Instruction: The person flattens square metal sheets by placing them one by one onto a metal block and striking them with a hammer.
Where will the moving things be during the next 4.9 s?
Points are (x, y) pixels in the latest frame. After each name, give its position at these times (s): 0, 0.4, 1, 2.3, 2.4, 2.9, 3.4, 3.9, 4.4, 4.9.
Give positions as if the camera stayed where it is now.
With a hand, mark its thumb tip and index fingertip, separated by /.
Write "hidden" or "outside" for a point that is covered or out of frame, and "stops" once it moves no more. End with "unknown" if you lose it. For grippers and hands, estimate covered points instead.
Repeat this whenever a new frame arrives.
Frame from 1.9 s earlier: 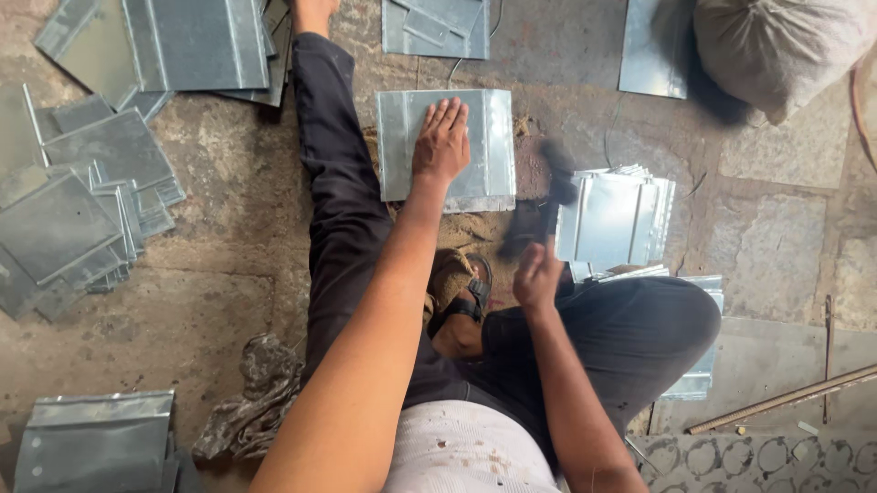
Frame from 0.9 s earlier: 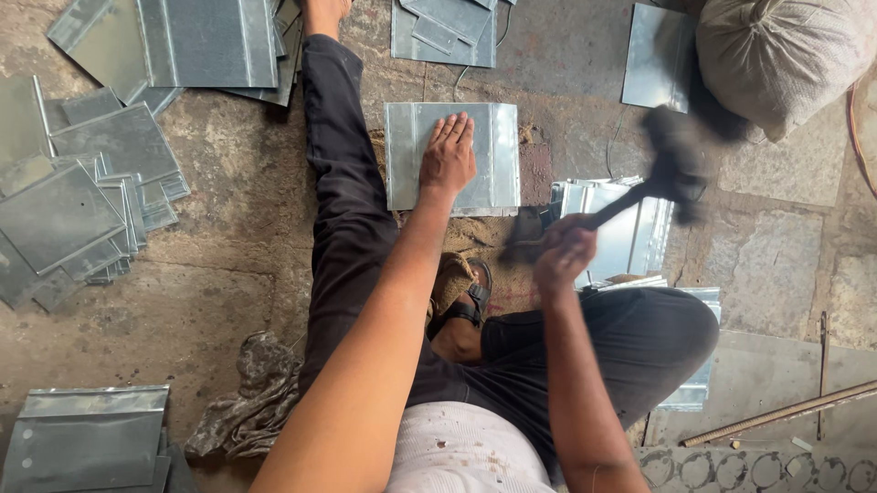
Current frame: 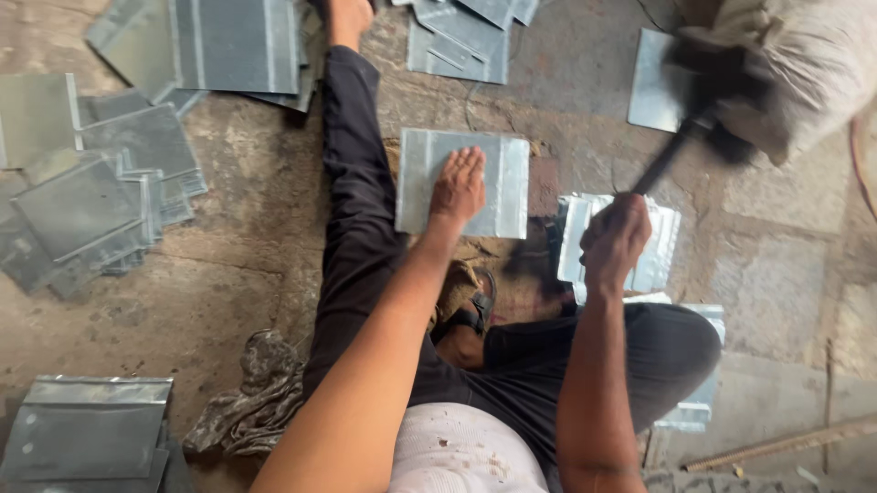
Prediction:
metal hammer: (674, 144) (544, 180) (593, 165) (569, 185) (569, 208) (559, 222) (556, 236) (563, 252) (549, 241) (538, 239)
ridged square metal sheet: (462, 183) (459, 196) (464, 200) (468, 168) (472, 165) (467, 152) (472, 172) (455, 135) (172, 40) (172, 40)
left hand: (485, 176)/(485, 152) (478, 183)/(478, 158) (482, 187)/(478, 162) (477, 165)/(479, 137) (485, 157)/(484, 129) (479, 146)/(480, 116) (493, 165)/(492, 127) (424, 97)/(426, 100) (279, 129)/(258, 112) (499, 267)/(500, 251)
right hand: (637, 206)/(610, 220) (548, 218)/(537, 239) (579, 213)/(559, 235) (561, 238)/(550, 248) (552, 250)/(543, 260) (548, 265)/(539, 276) (556, 246)/(543, 270) (535, 265)/(565, 254) (518, 250)/(538, 240) (550, 256)/(591, 232)

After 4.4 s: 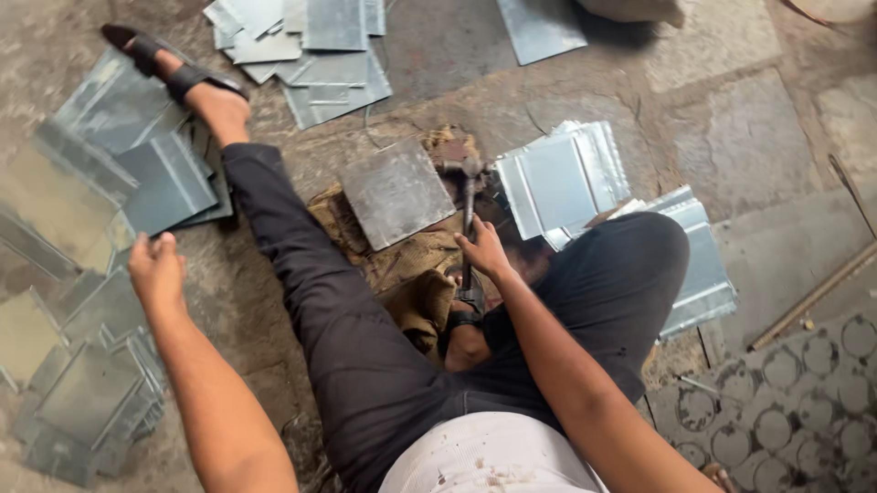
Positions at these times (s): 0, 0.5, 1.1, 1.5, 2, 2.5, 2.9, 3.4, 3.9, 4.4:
metal hammer: (469, 212) (456, 216) (456, 216) (456, 216) (456, 216) (444, 221) (475, 190) (453, 206) (458, 201) (438, 188)
ridged square metal sheet: (556, 183) (556, 183) (569, 133) (394, 176) (355, 177) stops
left hand: (172, 234)/(150, 228) (425, 261)/(422, 246) (408, 254)/(407, 243) (363, 175)/(362, 158) (396, 175)/(379, 152) (395, 173)/(381, 139) (390, 169)/(378, 138) (387, 165)/(375, 137) (390, 171)/(382, 142) (387, 166)/(377, 136)
right hand: (457, 231)/(474, 212) (495, 221)/(521, 179) (603, 141)/(598, 128) (460, 178)/(459, 164) (467, 188)/(479, 183) (462, 211)/(445, 224) (473, 210)/(476, 215) (465, 225)/(460, 241) (460, 221)/(461, 233) (448, 190)/(454, 209)

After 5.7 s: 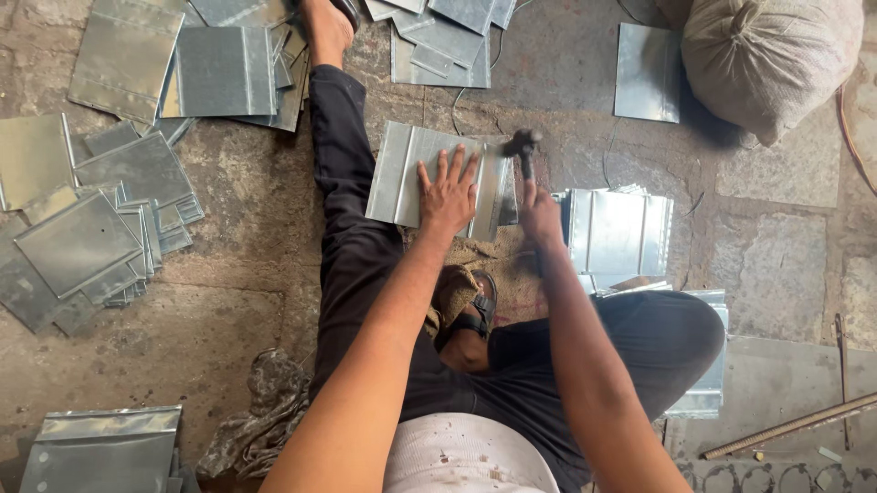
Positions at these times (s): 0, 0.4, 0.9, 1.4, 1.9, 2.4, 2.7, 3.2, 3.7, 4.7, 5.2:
metal hammer: (528, 175) (533, 229) (542, 221) (522, 228) (725, 348) (805, 290) (559, 225) (820, 333) (673, 147) (775, 312) (749, 242)
ridged square metal sheet: (436, 179) (432, 176) (446, 167) (448, 154) (454, 151) (453, 152) (455, 151) (454, 152) (453, 151) (456, 167) (462, 168)
left hand: (473, 184)/(474, 152) (457, 172)/(447, 139) (464, 170)/(457, 137) (466, 161)/(464, 126) (472, 158)/(469, 125) (471, 159)/(468, 125) (472, 158)/(471, 125) (472, 159)/(466, 123) (470, 156)/(463, 121) (459, 173)/(457, 139) (466, 173)/(463, 139)
right hand: (532, 181)/(530, 200) (534, 228)/(526, 246) (542, 242)/(532, 266) (523, 255)/(513, 277) (642, 294)/(620, 263) (765, 311)/(733, 294) (542, 256)/(526, 260) (754, 299)/(707, 268) (617, 234)/(612, 245) (640, 272)/(622, 247) (664, 248)/(643, 243)

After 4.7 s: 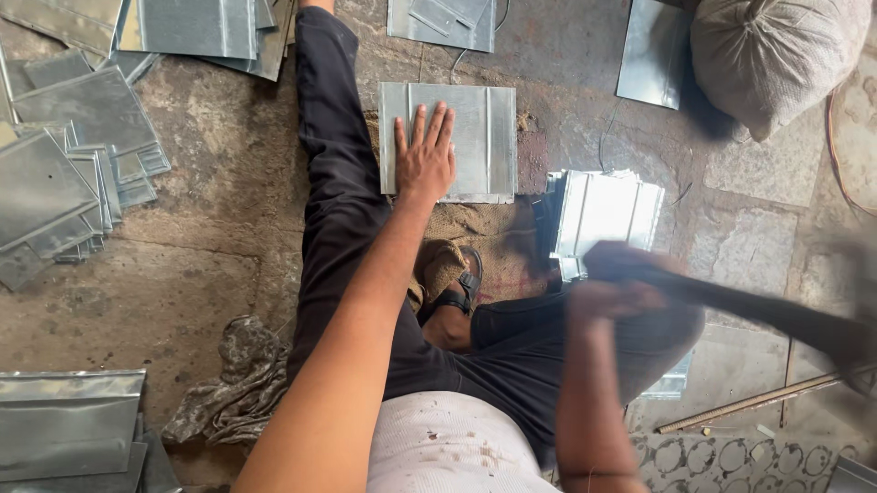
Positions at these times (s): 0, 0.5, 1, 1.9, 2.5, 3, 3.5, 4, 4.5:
metal hammer: (761, 312) (748, 243) (526, 158) (765, 184) (557, 148) (507, 185) (796, 350) (692, 150) (509, 176)
ridged square metal sheet: (447, 140) (453, 142) (451, 140) (450, 149) (451, 158) (446, 156) (449, 172) stops
right hand: (631, 264)/(614, 237) (661, 242)/(639, 235) (529, 218)/(515, 230) (689, 240)/(666, 229) (550, 223)/(533, 237) (524, 242)/(527, 227) (694, 297)/(683, 258) (616, 222)/(606, 228) (513, 213)/(507, 232)

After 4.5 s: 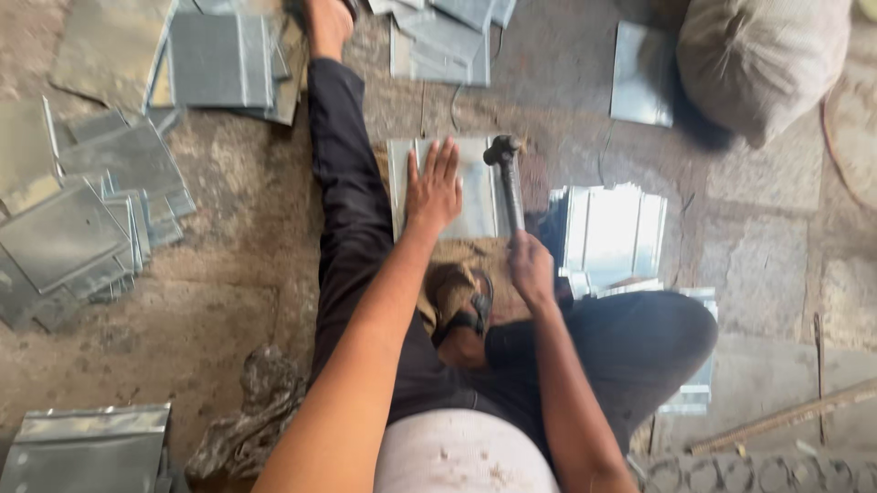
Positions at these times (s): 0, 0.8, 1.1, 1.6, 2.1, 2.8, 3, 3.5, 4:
metal hammer: (510, 192) (540, 157) (768, 253) (567, 143) (527, 161) (509, 195) (609, 154) (518, 204) (512, 232)
ridged square metal sheet: (454, 189) (457, 195) (457, 197) (457, 200) (458, 197) (454, 172) stops
right hand: (516, 227)/(512, 245) (553, 217)/(534, 232) (695, 253)/(679, 220) (567, 207)/(549, 220) (534, 211)/(520, 225) (526, 243)/(517, 257) (583, 221)/(562, 240) (524, 246)/(519, 262) (520, 268)/(517, 281)

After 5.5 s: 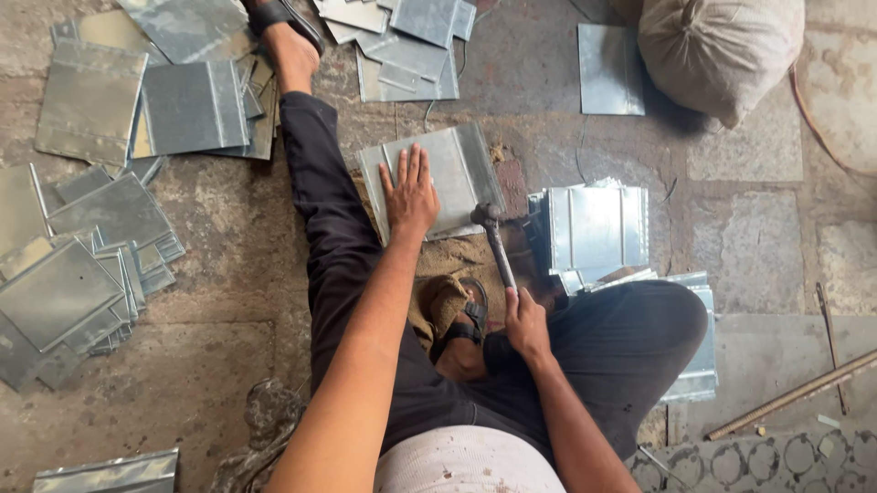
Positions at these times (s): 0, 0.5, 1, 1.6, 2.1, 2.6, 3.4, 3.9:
metal hammer: (497, 251) (533, 242) (527, 237) (523, 236) (503, 227) (692, 291) (538, 256) (545, 224)
ridged square metal sheet: (430, 183) (435, 195) (412, 179) (424, 188) (412, 189) (417, 180) stops
left hand: (429, 181)/(422, 149) (426, 172)/(396, 144) (386, 215)/(360, 200) (456, 205)/(458, 171) (449, 183)/(429, 153) (455, 176)/(452, 150) stops
right hand: (510, 286)/(513, 299) (532, 270)/(525, 290) (522, 266)/(519, 286) (522, 267)/(519, 275) (504, 264)/(499, 282) (625, 311)/(591, 298) (532, 291)/(523, 303) (535, 259)/(522, 271)

